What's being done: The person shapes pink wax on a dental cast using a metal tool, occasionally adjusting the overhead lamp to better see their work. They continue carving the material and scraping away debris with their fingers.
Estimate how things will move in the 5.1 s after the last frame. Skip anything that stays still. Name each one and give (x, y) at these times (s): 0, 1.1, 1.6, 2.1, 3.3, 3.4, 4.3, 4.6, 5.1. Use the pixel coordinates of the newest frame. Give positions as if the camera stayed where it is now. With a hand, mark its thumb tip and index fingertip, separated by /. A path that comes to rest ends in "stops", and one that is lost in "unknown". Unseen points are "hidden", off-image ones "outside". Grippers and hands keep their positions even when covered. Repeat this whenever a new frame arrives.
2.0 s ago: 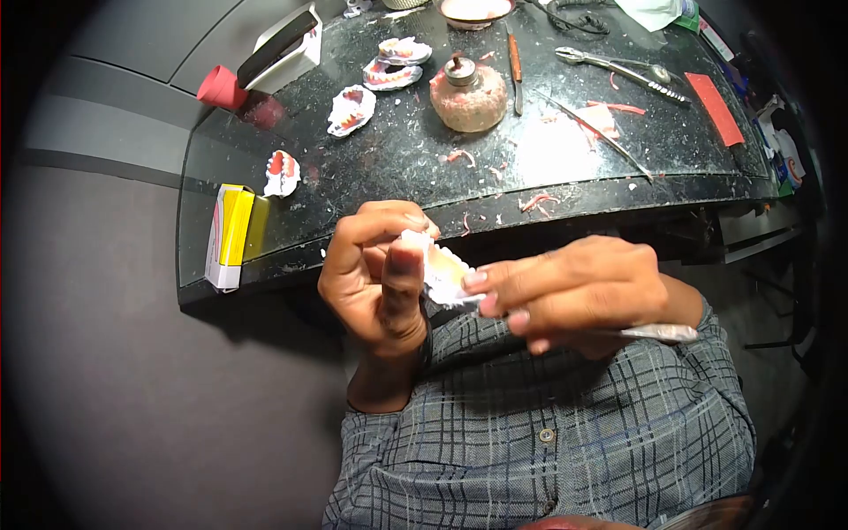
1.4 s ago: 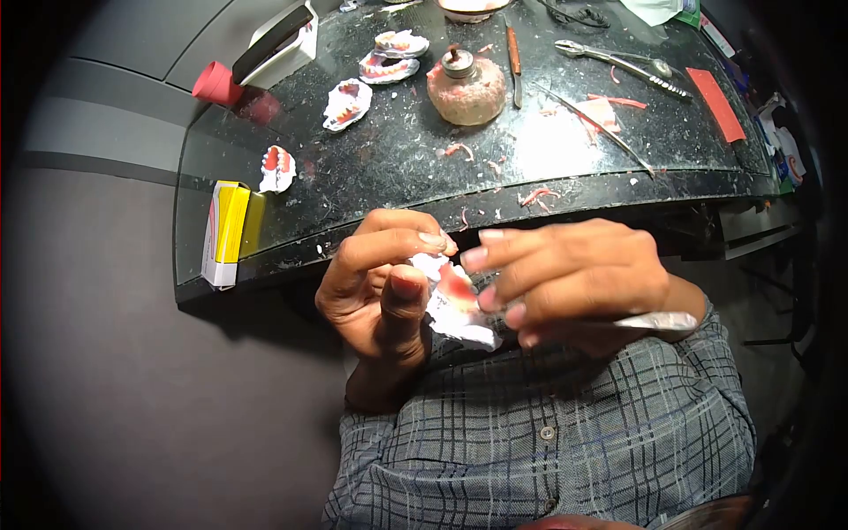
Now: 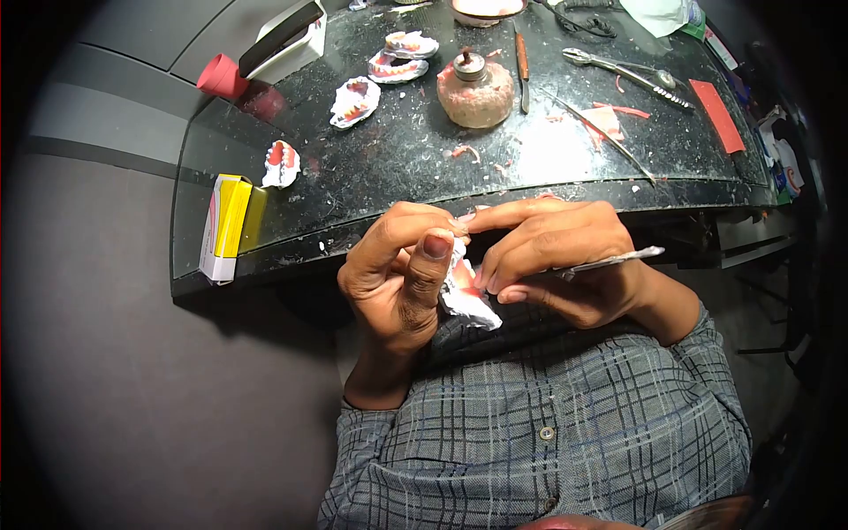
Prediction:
white dental cast with pink wax: (464, 289) (387, 181) (368, 176) (357, 171) (408, 180) (409, 179) (427, 223) (439, 231) (445, 233)
flat-handled metal carving scalpel: (583, 268) (637, 117) (634, 120) (632, 121) (634, 124) (634, 124) (586, 269) (566, 282) (560, 284)
left hand: (444, 236)/(452, 233) (310, 176)/(367, 131) (317, 206)/(359, 99) (309, 165)/(347, 108) (433, 219)/(376, 122) (447, 212)/(381, 120) (513, 235)/(381, 204) (513, 259)/(396, 217) (497, 237)/(409, 225)
right hand: (502, 294)/(499, 282) (597, 123)/(591, 119) (593, 127)/(591, 125) (587, 130)/(587, 127) (589, 130)/(588, 131) (589, 129)/(588, 130) (524, 259)/(525, 235) (502, 265)/(504, 250) (501, 264)/(502, 254)

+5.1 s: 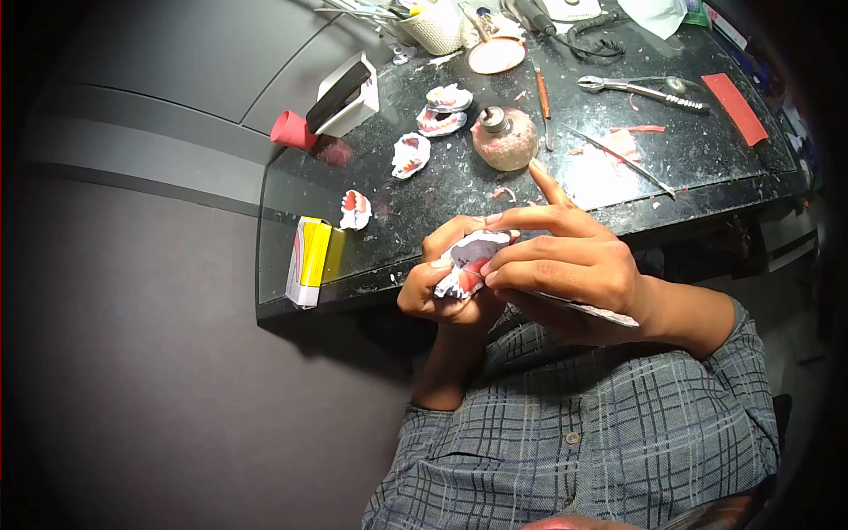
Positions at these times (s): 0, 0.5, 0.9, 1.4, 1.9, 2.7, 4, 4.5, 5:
white dental cast with pink wax: (468, 264) (475, 260) (478, 258) (480, 255) (478, 251) (482, 253) (485, 252) (481, 249) (472, 260)
flat-handled metal carving scalpel: (559, 298) (562, 293) (564, 287) (565, 281) (561, 274) (561, 271) (561, 265) (583, 243) (623, 211)
left hand: (507, 264)/(443, 259) (531, 261)/(449, 251) (532, 261)/(453, 242) (521, 248)/(469, 235) (530, 261)/(455, 227) (536, 260)/(463, 227) (525, 252)/(471, 219) (526, 258)/(462, 204) (481, 305)/(475, 194)
right hand: (514, 285)/(506, 276) (517, 283)/(510, 270) (524, 281)/(512, 267) (550, 280)/(518, 252) (520, 271)/(516, 251) (529, 273)/(520, 254) (534, 268)/(526, 252) (538, 237)/(539, 223) (565, 212)/(563, 199)

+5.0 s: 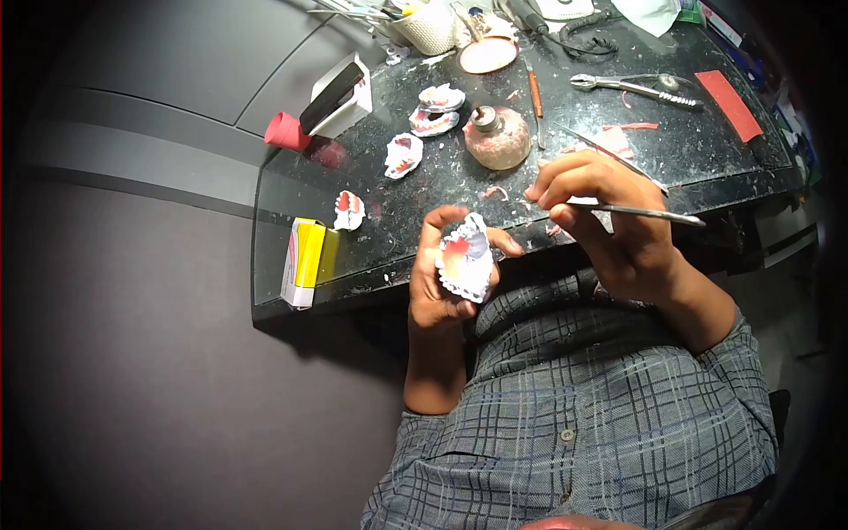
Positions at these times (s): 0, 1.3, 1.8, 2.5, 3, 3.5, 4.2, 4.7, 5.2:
white dental cast with pink wax: (464, 258) (485, 267) (490, 272) (496, 267) (493, 266) (442, 210) (473, 235) (462, 234) (487, 235)
flat-handled metal carving scalpel: (613, 208) (584, 248) (584, 259) (579, 268) (587, 245) (652, 142) (643, 176) (653, 160) (610, 249)
left hand: (473, 303)/(466, 193) (408, 233)/(492, 243) (426, 224)/(507, 248) (439, 222)/(513, 247) (437, 224)/(514, 245) (484, 229)/(415, 172) (510, 247)/(452, 205) (512, 237)/(457, 208) (538, 239)/(479, 215)
right hand: (556, 210)/(553, 197) (531, 260)/(526, 242) (531, 273)/(520, 257) (531, 271)/(521, 254) (534, 264)/(524, 251) (629, 161)/(613, 155) (593, 168)/(579, 152) (602, 154)/(594, 137) (553, 233)/(547, 216)

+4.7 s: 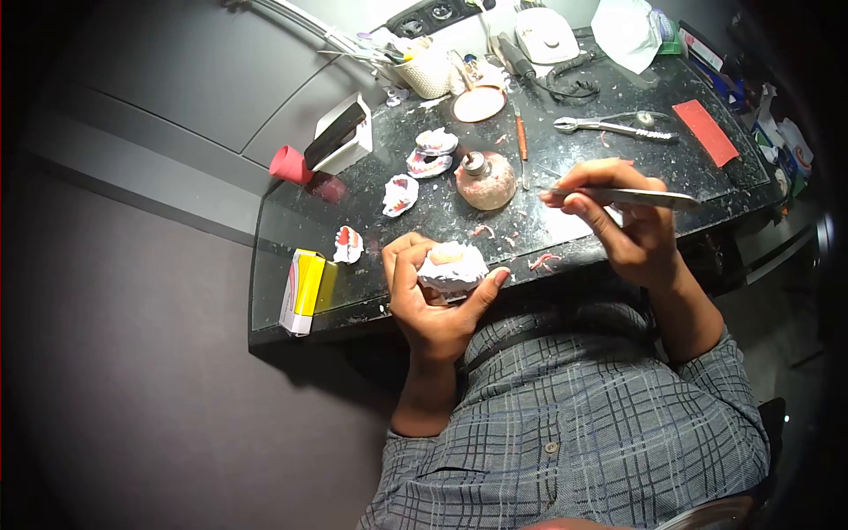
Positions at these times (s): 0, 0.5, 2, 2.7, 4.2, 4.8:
white dental cast with pink wax: (452, 268) (474, 269) (480, 277) (484, 299) (476, 279) (475, 281)
flat-handled metal carving scalpel: (617, 196) (579, 276) (574, 280) (586, 278) (563, 256) (560, 253)
left hand: (496, 270)/(447, 245) (519, 271)/(467, 250) (527, 283)/(479, 258) (497, 320)/(487, 275) (466, 290)/(484, 238) (461, 289)/(480, 237)
right hand: (572, 194)/(565, 180) (529, 265)/(523, 249) (529, 269)/(520, 261) (530, 272)/(522, 261) (521, 273)/(510, 262) (520, 276)/(511, 267)

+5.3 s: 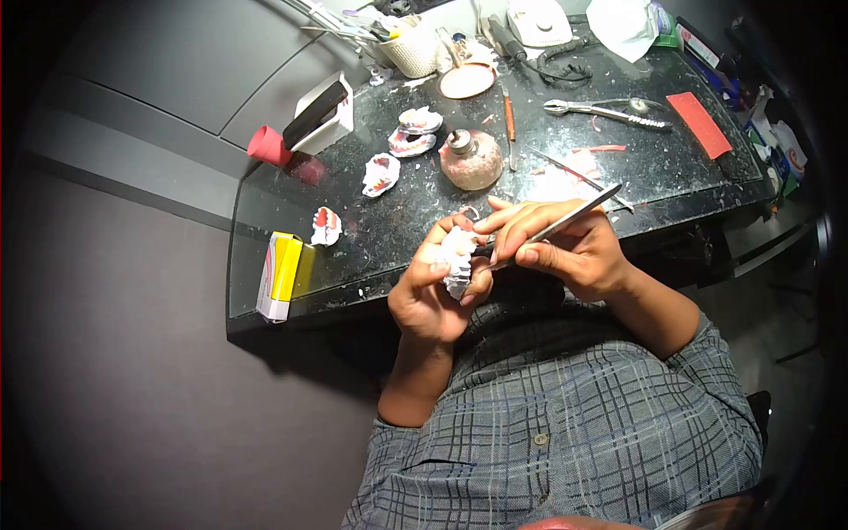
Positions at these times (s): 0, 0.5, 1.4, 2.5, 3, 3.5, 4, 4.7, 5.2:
white dental cast with pink wax: (458, 261) (456, 244) (459, 247) (467, 262) (457, 245) (464, 251) (463, 252) (475, 253) (441, 246)
flat-handled metal carving scalpel: (553, 229) (586, 227) hidden (567, 221) (565, 230) (563, 230) (563, 227) (560, 225) (590, 164)
left hand: (434, 264)/(462, 219) (502, 263)/(440, 214) (505, 268)/(440, 219) (456, 270)/(465, 215) (482, 255)/(446, 210) (499, 260)/(451, 216) (497, 269)/(451, 217) (474, 262)/(462, 209) (405, 219)/(460, 209)
right hand: (521, 258)/(508, 254) (537, 234)/(525, 221) unknown

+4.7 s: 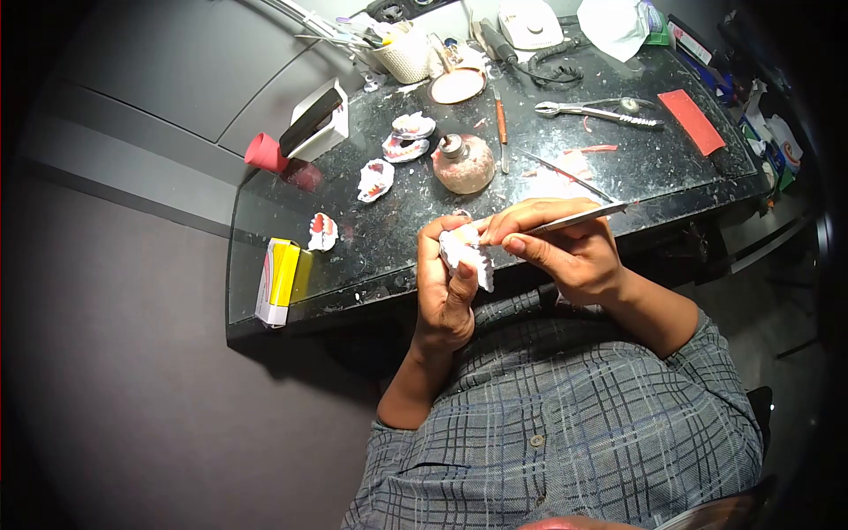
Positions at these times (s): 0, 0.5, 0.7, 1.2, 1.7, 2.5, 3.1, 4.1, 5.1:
white dental cast with pink wax: (466, 256) (433, 249) (438, 252) (446, 259) (450, 255) (450, 256) (449, 266) (446, 248) (413, 219)
flat-handled metal carving scalpel: (549, 225) (578, 164) (586, 175) (548, 270) (544, 276) (542, 243) (561, 247) (548, 278) (528, 175)
left hand: (465, 264)/(454, 212) (398, 223)/(451, 212) (393, 230)/(444, 217) (418, 237)/(457, 227) (420, 238)/(452, 228) (417, 231)/(450, 232) (404, 219)/(461, 242) (378, 218)/(445, 222) (349, 214)/(412, 183)
right hand: (511, 242)/(496, 234) (557, 182)/(541, 180) (578, 193)/(553, 189) (495, 271)/(488, 252) (492, 273)/(485, 256) (499, 256)/(489, 243) (513, 255)/(508, 238) (492, 280)/(478, 253) (540, 263)/(539, 222)

